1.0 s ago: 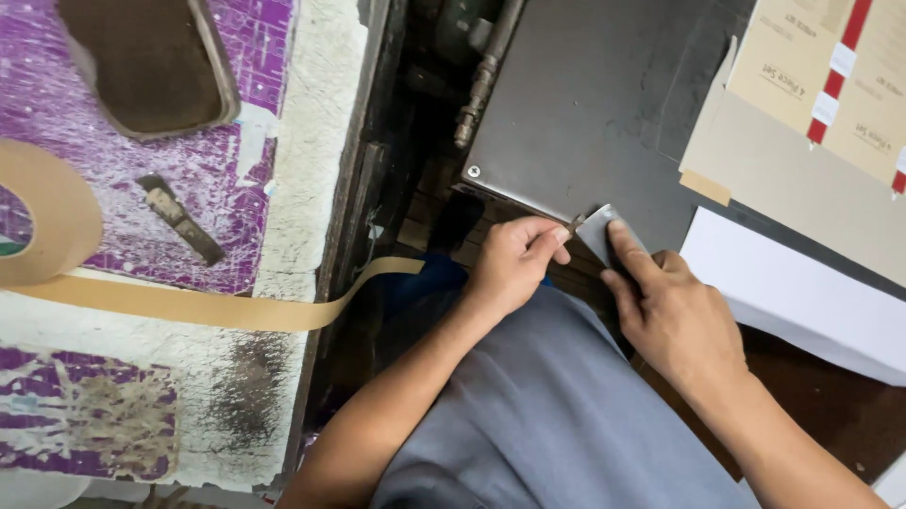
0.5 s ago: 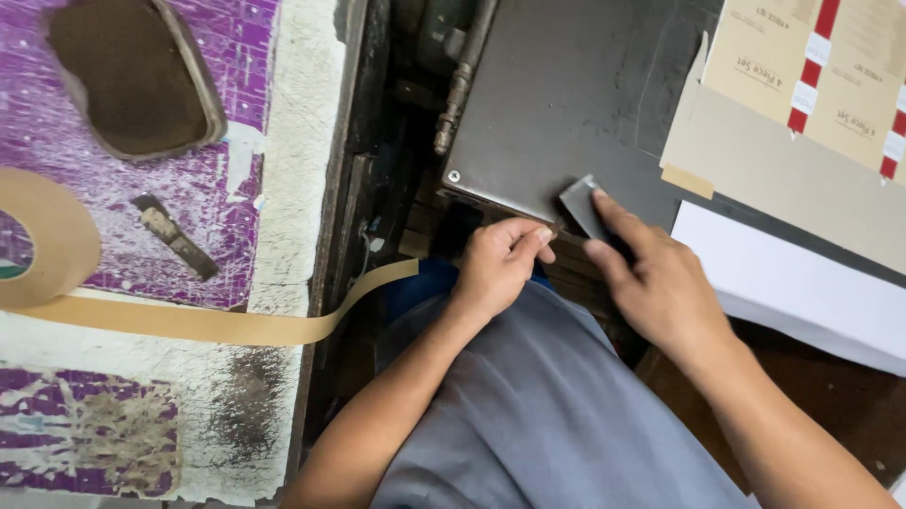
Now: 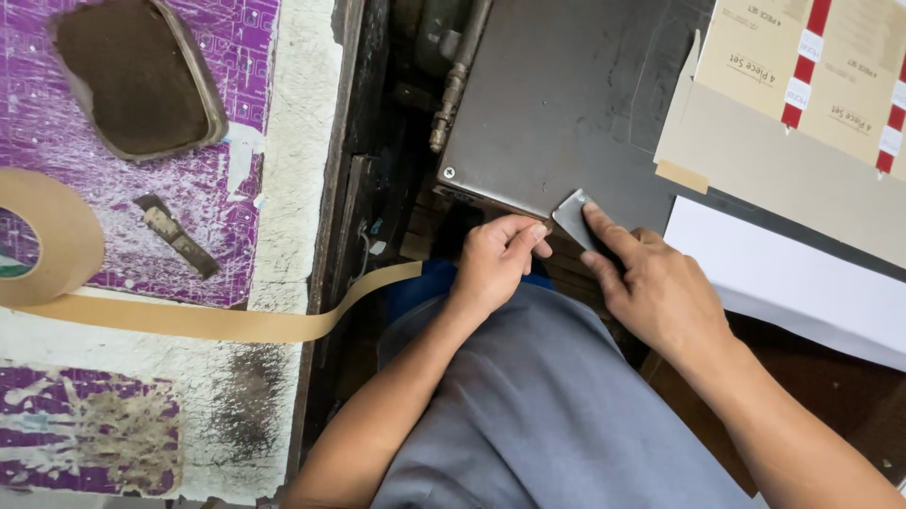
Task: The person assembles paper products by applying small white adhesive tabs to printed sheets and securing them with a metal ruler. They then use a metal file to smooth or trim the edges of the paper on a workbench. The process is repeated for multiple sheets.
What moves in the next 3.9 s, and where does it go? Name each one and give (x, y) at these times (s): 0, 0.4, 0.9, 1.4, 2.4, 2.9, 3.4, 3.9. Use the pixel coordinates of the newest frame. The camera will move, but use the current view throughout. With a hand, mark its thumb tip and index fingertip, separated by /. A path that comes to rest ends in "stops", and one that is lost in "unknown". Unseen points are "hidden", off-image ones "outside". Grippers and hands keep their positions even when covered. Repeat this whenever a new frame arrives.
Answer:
flat metal file with wooden handle: (583, 229) (583, 236) (582, 231) (580, 235) (586, 236) (576, 212) (583, 230) (575, 192)
right hand: (589, 259)/(592, 203) (584, 267)/(590, 214) (581, 261)/(591, 212) (579, 267)/(589, 216) (581, 269)/(590, 220) (569, 249)/(580, 199) (580, 266)/(591, 214) (576, 237)/(587, 183)

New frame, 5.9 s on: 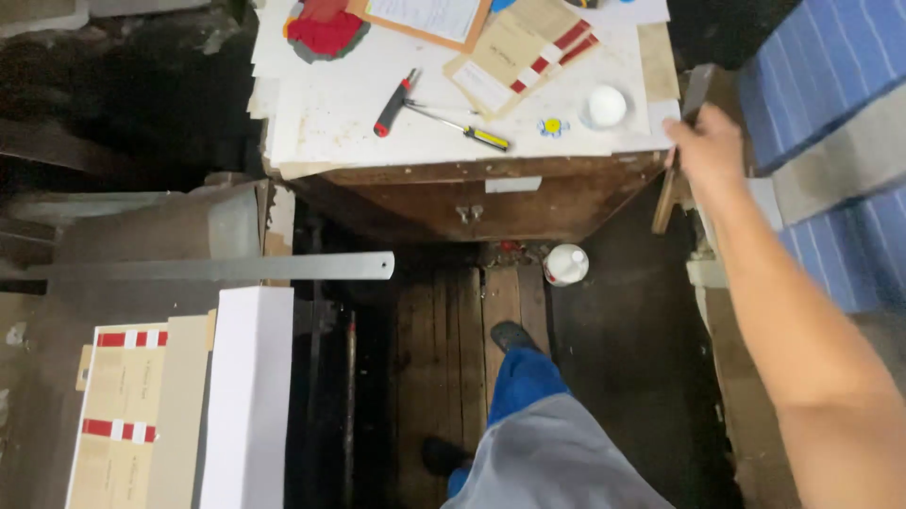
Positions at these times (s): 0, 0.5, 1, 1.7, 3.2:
flat metal file with wooden handle: (681, 144) (672, 97) (640, 143) (655, 147) hidden
right hand: (662, 121)/(668, 123) (655, 73)/(677, 67) (637, 159)/(639, 140) (586, 278)/(571, 240) (544, 325)/(549, 322)

